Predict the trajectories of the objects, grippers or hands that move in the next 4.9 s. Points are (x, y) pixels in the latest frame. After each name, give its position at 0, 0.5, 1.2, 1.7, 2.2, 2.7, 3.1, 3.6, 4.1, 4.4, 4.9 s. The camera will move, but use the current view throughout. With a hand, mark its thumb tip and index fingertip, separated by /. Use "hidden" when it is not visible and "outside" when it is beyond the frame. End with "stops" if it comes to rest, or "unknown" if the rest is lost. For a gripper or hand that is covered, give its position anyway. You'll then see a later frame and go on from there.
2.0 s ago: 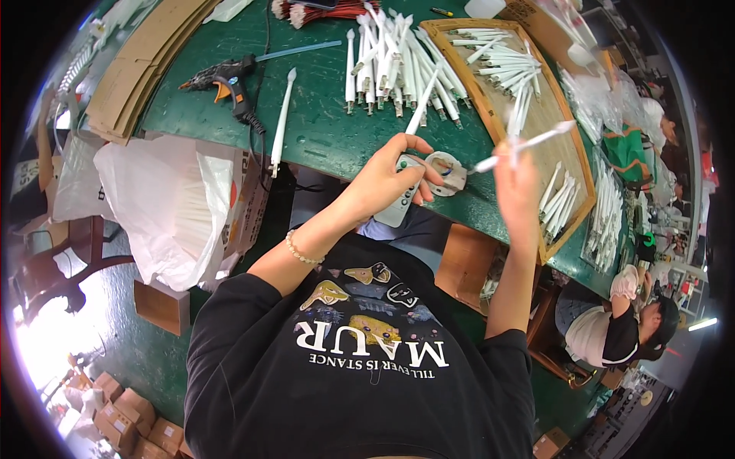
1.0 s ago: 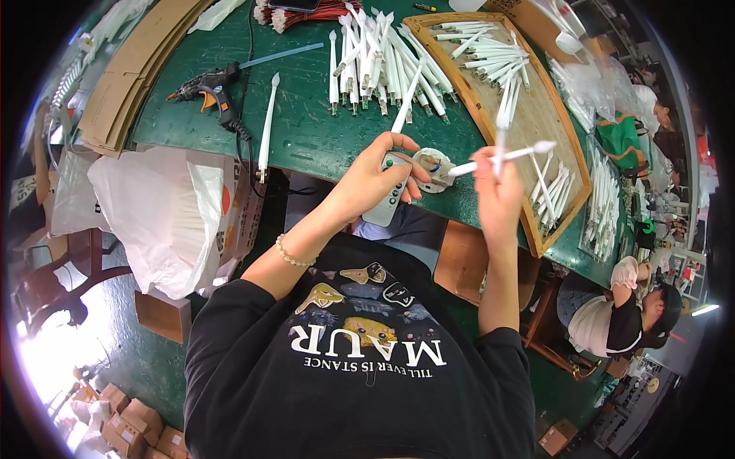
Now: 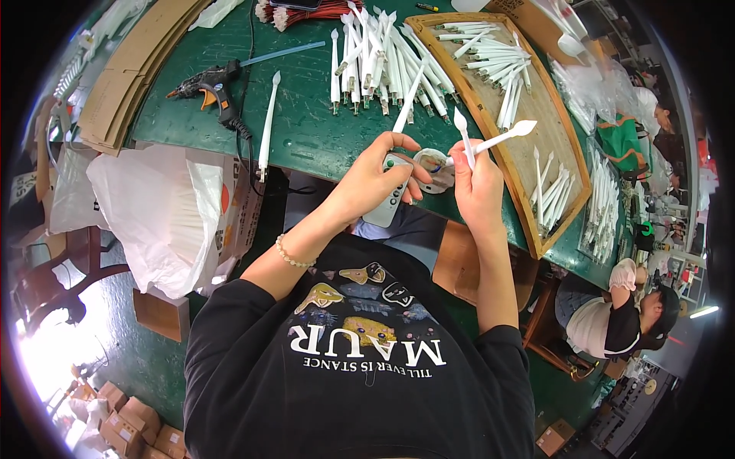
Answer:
white LED taper candle: (491, 142) (531, 147) (536, 189) (536, 189) (536, 189) (536, 189) (536, 189) (536, 189) hidden hidden hidden
white LED taper candle: (467, 146) (516, 149) (513, 169) (502, 147) (493, 142) (490, 144) (489, 143) (557, 157) (530, 181) (548, 199) hidden
right hand: (456, 151)/(458, 151) (500, 154)/(495, 158) (490, 155)/(474, 160) (458, 156)/(466, 159) (450, 150)/(461, 155) (447, 151)/(460, 155) (446, 151)/(459, 156) (537, 167)/(539, 175) (529, 185)/(536, 172) (550, 189)/(554, 186) (500, 111)/(508, 111)

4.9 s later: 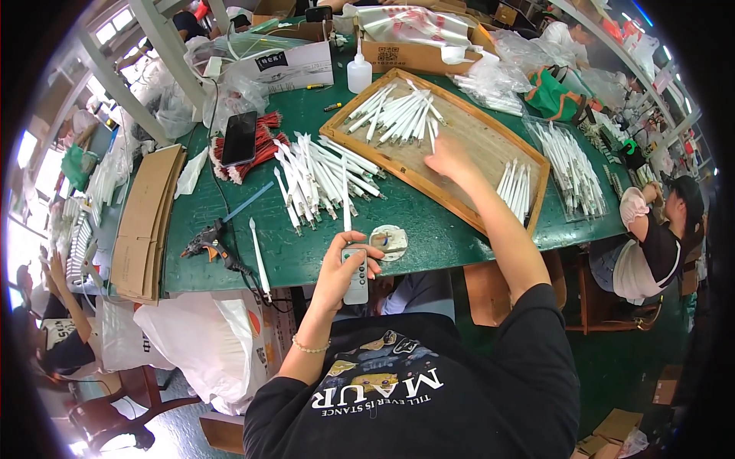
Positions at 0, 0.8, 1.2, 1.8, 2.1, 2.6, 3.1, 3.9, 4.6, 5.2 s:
small bunch of white LED candles: hidden (433, 99) (465, 91) (456, 93) (470, 92) (420, 164) (412, 196) (406, 210) (404, 208) (517, 181)
right hand: (427, 157)/(435, 151) (440, 109)/(445, 105) (461, 100)/(466, 97) (461, 93)/(462, 96) (476, 96)/(478, 94) (409, 181)/(407, 185) (403, 212)/(398, 206) (400, 221)/(397, 215) (399, 220)/(397, 213) (506, 175)/(499, 188)

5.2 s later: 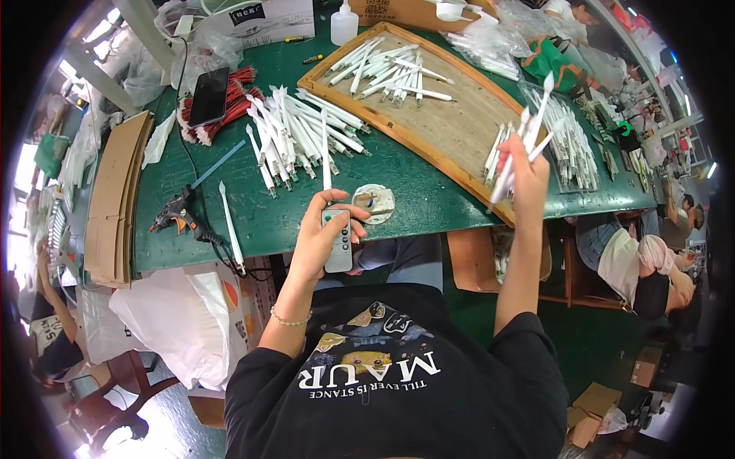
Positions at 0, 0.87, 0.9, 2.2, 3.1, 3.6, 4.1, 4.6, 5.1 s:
small bunch of white LED candles: (520, 147) (395, 170) (395, 170) (509, 137) (411, 161) (410, 158) (412, 161) (397, 169) (393, 169)
right hand: (509, 139)/(499, 152) (386, 174)/(390, 168) (385, 174)/(389, 168) (501, 145)/(503, 154) (399, 165)/(400, 165) (392, 173)/(395, 167) (398, 175)/(392, 166) (388, 179)/(386, 171) (385, 180)/(385, 173)

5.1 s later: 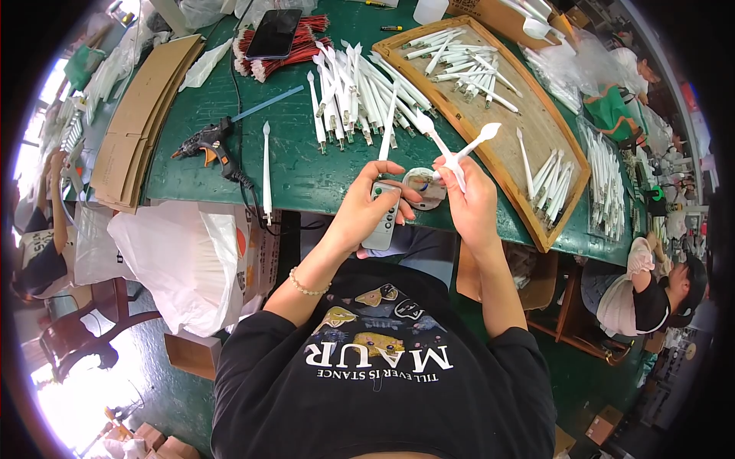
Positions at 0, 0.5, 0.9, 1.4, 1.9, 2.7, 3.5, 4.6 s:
small bunch of white LED candles: (454, 161) (446, 145) (470, 151) (461, 156) (454, 161) (451, 152) (480, 167) (466, 155)
right hand: (443, 169)/(444, 162) (443, 148)/(445, 137) (452, 150)/(442, 162) (440, 158)/(441, 162) (432, 166)/(438, 166) (431, 157)/(440, 158) (460, 163)/(456, 171) (438, 166)/(444, 165)

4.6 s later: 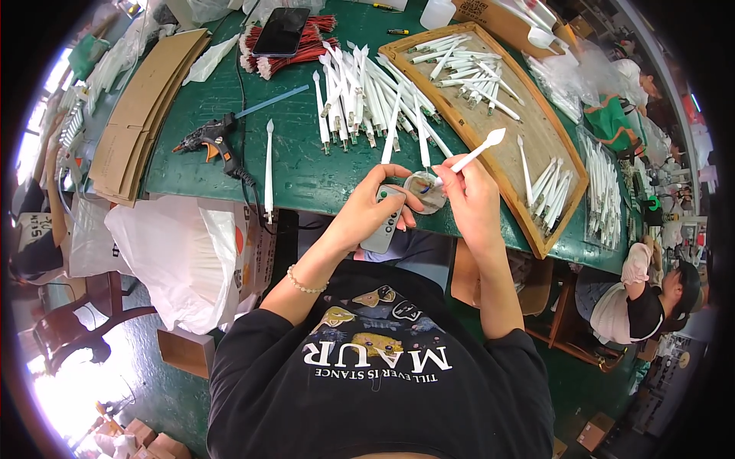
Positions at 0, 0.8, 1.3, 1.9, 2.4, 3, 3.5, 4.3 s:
small bunch of white LED candles: (466, 160) (420, 133) (412, 118) stops
large bunch of white LED candles: hidden hidden (481, 83) (479, 82) (480, 83) (481, 86) (489, 87) (496, 87)
right hand: (439, 168)/(446, 168) (425, 153)/(442, 161) (501, 102)/(499, 102) (501, 87)/(499, 83) (474, 80)/(470, 80) (473, 73)/(480, 77) (501, 86)/(504, 95) (501, 75)/(506, 72)

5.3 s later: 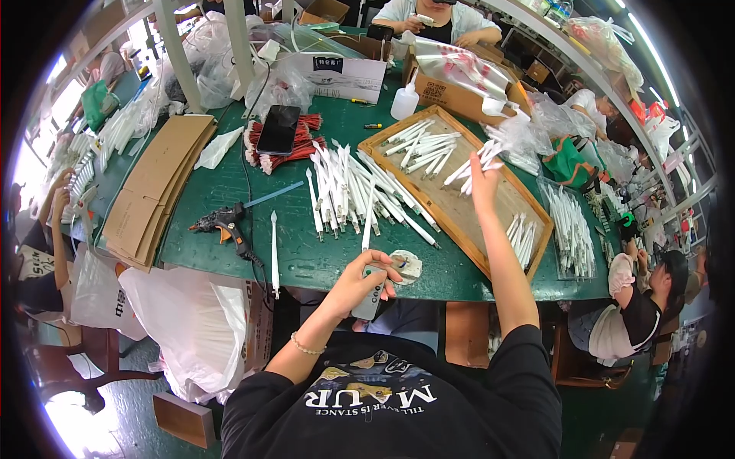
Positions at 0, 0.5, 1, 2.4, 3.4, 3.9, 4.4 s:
large bunch of white LED candles: (477, 166) (504, 192) (517, 203) (444, 239) (468, 214) (533, 219) (442, 232)
right hand: (475, 153)/(474, 159) (498, 184)/(497, 195) (508, 192)/(507, 197) (427, 233)/(435, 235) (455, 214)/(462, 223) (523, 205)/(526, 220) (425, 234)/(435, 241)

